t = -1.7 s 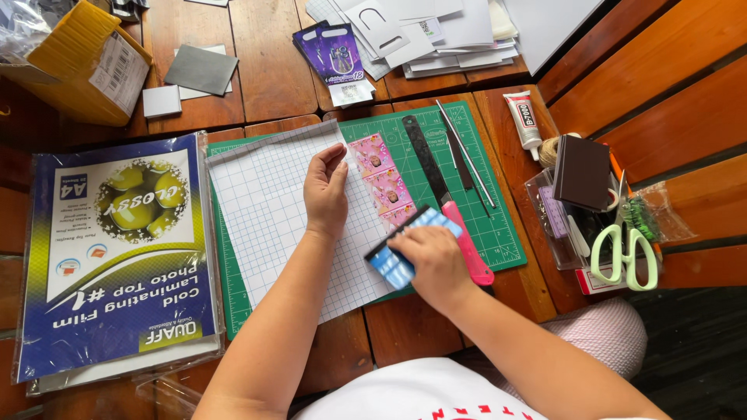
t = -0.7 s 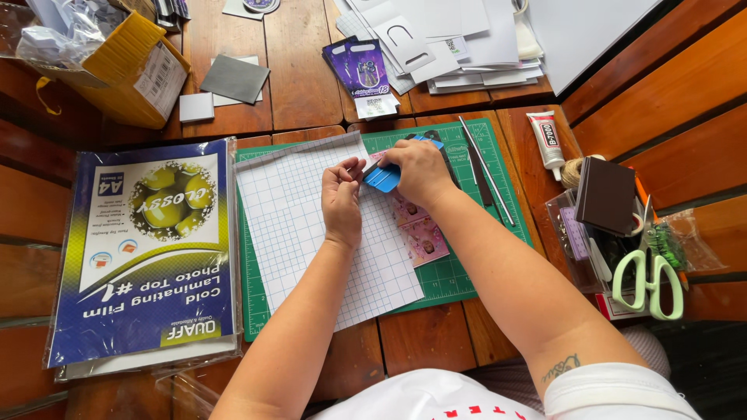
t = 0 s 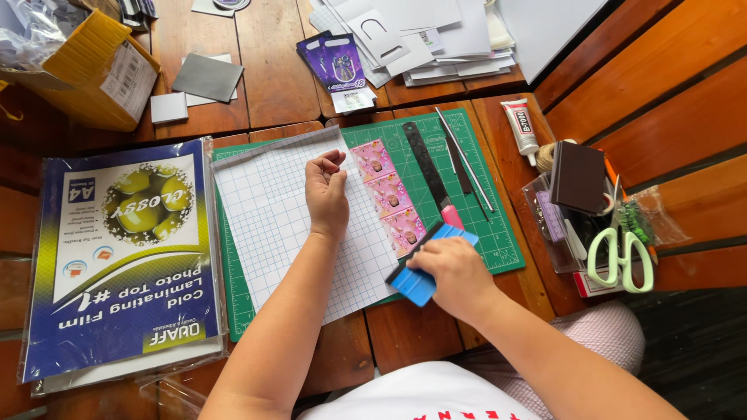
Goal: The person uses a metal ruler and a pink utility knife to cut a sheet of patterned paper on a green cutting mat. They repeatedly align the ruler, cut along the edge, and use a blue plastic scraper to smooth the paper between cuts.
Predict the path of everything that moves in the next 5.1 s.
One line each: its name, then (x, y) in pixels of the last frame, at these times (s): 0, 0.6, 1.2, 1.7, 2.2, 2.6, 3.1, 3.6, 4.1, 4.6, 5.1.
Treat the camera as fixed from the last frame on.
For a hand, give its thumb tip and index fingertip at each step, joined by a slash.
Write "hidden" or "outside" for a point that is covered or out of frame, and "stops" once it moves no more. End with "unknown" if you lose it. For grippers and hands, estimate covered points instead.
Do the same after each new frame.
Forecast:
blue plastic scraper: (432, 262) (598, 169) (581, 173) (480, 143) (475, 147) stops
white grid-backed film sheet: (306, 230) (309, 227) (309, 227) (309, 227) (309, 227) (309, 227) (305, 210) (286, 214) (309, 209) (320, 207) (320, 207)
pink patterned printed sheet: (389, 198) (389, 198) (389, 198) (389, 198) (389, 198) (389, 198) (391, 195) (391, 213) (396, 206) (400, 200) (400, 200)
left hand: (343, 174)/(334, 170) (394, 190)/(384, 166) (395, 189)/(384, 167) (397, 195)/(384, 170) (401, 190)/(387, 162) (380, 187)/(360, 164) (293, 317)/(333, 258) (268, 298)/(297, 257) (320, 298)/(338, 266) (326, 296)/(340, 264) (334, 298)/(343, 263)
right hand: (433, 269)/(413, 274) (602, 150)/(636, 131) (596, 159)/(615, 138) (497, 121)/(494, 105) (404, 222)/(410, 198) (396, 217)/(400, 199) (421, 184)/(403, 160) (383, 157)/(376, 147) (373, 150)/(369, 146) (418, 165)/(414, 151) (455, 259)/(477, 225)

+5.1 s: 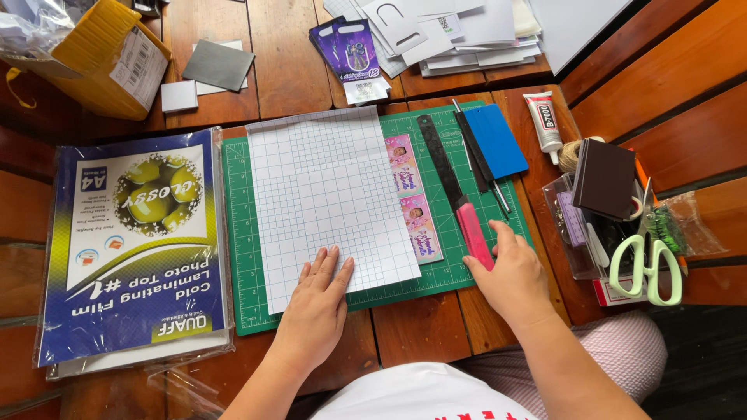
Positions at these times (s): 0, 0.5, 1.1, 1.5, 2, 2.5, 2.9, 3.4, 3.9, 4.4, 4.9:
metal ruler: (459, 202) (461, 201) (466, 191) (427, 217) (434, 200) (443, 191) (446, 189) (453, 190) stops
pink utility knife: (475, 239) (482, 240) (510, 240) (464, 246) (468, 274) (482, 269) (483, 267) (493, 266) (495, 265) (493, 268) (490, 268)
left hand: (341, 294)/(352, 260) (350, 295)/(353, 258) (360, 261)/(361, 231) (419, 195)/(408, 140) (418, 207)/(407, 145) (421, 216)/(406, 141) stops
right hand: (468, 259)/(492, 224) (470, 257)/(483, 249) (470, 263)/(476, 238) (428, 263)/(436, 232) (430, 307)/(444, 261) (430, 315)/(442, 268) (429, 315)/(443, 269) (433, 315)/(444, 272) (436, 314)/(444, 274) stops

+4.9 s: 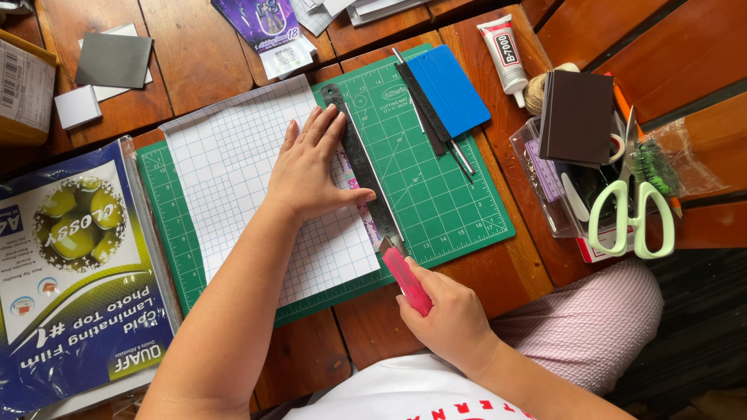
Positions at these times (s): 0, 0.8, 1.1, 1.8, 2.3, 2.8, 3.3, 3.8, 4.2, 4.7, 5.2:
pink utility knife: (409, 282) (409, 283) (409, 282) (409, 283) (410, 282) (411, 282) (412, 282) (453, 207) (397, 130) (361, 128) (357, 129)
left hand: (374, 196)/(344, 113) (375, 196)/(345, 112) (374, 197)/(344, 113) (375, 197)/(343, 113) (375, 198)/(344, 113) (374, 198)/(345, 117) (381, 219)/(343, 113) (385, 223)/(341, 116) (385, 223)/(340, 116) (380, 224)/(341, 117) (373, 212)/(339, 118)
right hand: (403, 300)/(406, 261) (403, 298)/(407, 261) (403, 299)/(407, 261) (402, 300)/(406, 261) (404, 299)/(406, 261) (405, 299)/(406, 263) (403, 302)/(405, 263) (449, 225)/(446, 189) (397, 146)/(393, 104) (365, 143)/(361, 109) (357, 143)/(354, 111)

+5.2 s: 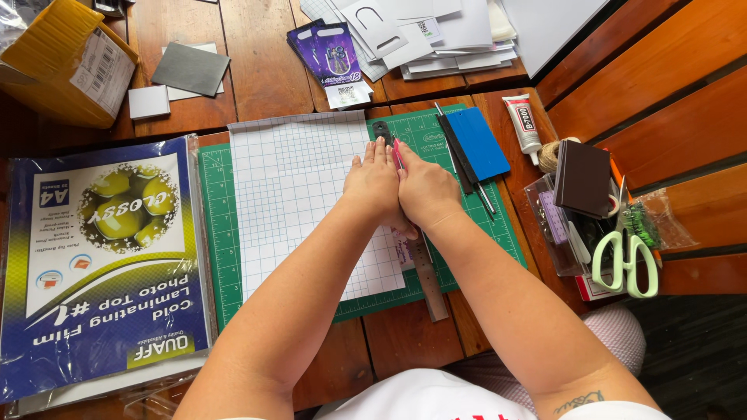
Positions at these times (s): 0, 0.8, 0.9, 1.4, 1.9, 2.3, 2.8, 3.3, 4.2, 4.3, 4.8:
pink utility knife: (400, 161) (419, 218) (424, 231) (445, 280) (459, 293) (420, 169) (399, 159) (398, 162) (433, 261) (437, 272) (446, 292)
left hand: (409, 233)/(389, 149) (415, 244)/(388, 147) (416, 244)/(387, 148) (415, 244)/(389, 145) (413, 244)/(389, 144) (415, 244)/(387, 148) (417, 210)/(391, 148) (413, 184)/(394, 147) (418, 243)/(388, 148) stops
right hand: (401, 172)/(399, 146) (428, 235)/(421, 206) (432, 250)/(425, 219) (450, 305)/(443, 268) (464, 312)/(455, 274) (418, 185)/(418, 152) (400, 168)/(400, 143) (400, 171)/(399, 147) (443, 282)/(435, 248) (446, 294)/(439, 260) (450, 317)/(448, 280)

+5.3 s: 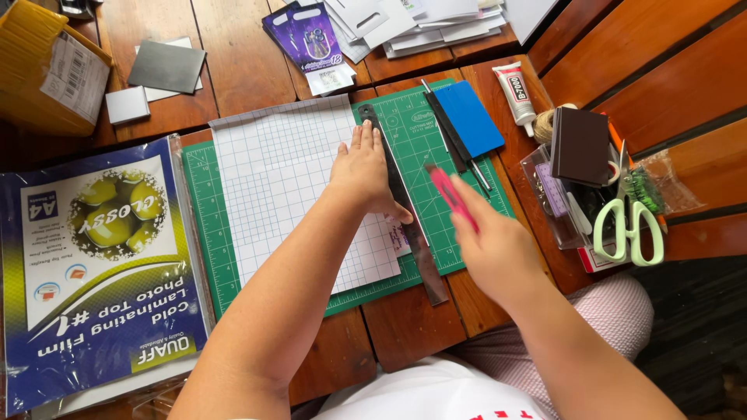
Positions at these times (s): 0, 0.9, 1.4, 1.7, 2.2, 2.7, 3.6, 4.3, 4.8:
pink utility knife: (454, 199) (386, 144) (386, 149) (395, 167) (417, 218) (438, 265) (396, 139) (391, 152) (413, 209)
left hand: (412, 230)/(376, 133) (402, 197)/(377, 132) (397, 178)/(378, 132) (398, 200)/(374, 132) (411, 224)/(374, 132) (409, 226)/(375, 128) (407, 227)/(374, 132) (400, 191)/(376, 132) (410, 225)/(374, 131)
right hand: (459, 218)/(453, 179) (390, 155)/(385, 128) (390, 160)/(386, 134) (400, 178)/(395, 150) (425, 238)/(417, 205) (447, 291)/(439, 252) (397, 155)/(394, 124) (392, 164)/(388, 134) (421, 228)/(413, 196)

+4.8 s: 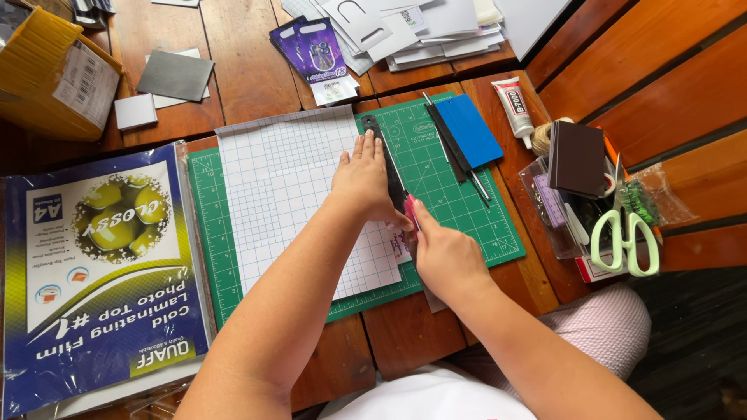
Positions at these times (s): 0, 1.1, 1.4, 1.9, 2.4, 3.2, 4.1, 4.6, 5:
pink patterned printed sheet: (397, 241) (397, 241) (397, 241) (397, 241) (397, 241) (397, 241) (397, 241) (396, 197) (395, 200)
metal ruler: (402, 209) (402, 211) (402, 211) (402, 209) (402, 209) (402, 209) (397, 207) (398, 206) (383, 210)
pink utility knife: (414, 218) (410, 187) (411, 186) (450, 158) (477, 149) (495, 197) (495, 234) stops
right hand: (422, 237)/(414, 205) (405, 210)/(413, 206) (409, 205)/(414, 206) (453, 176)/(456, 176) (460, 162)/(474, 160) (499, 211)/(505, 174) (413, 264)/(408, 249) (462, 142)/(478, 115) (462, 134)/(482, 104)

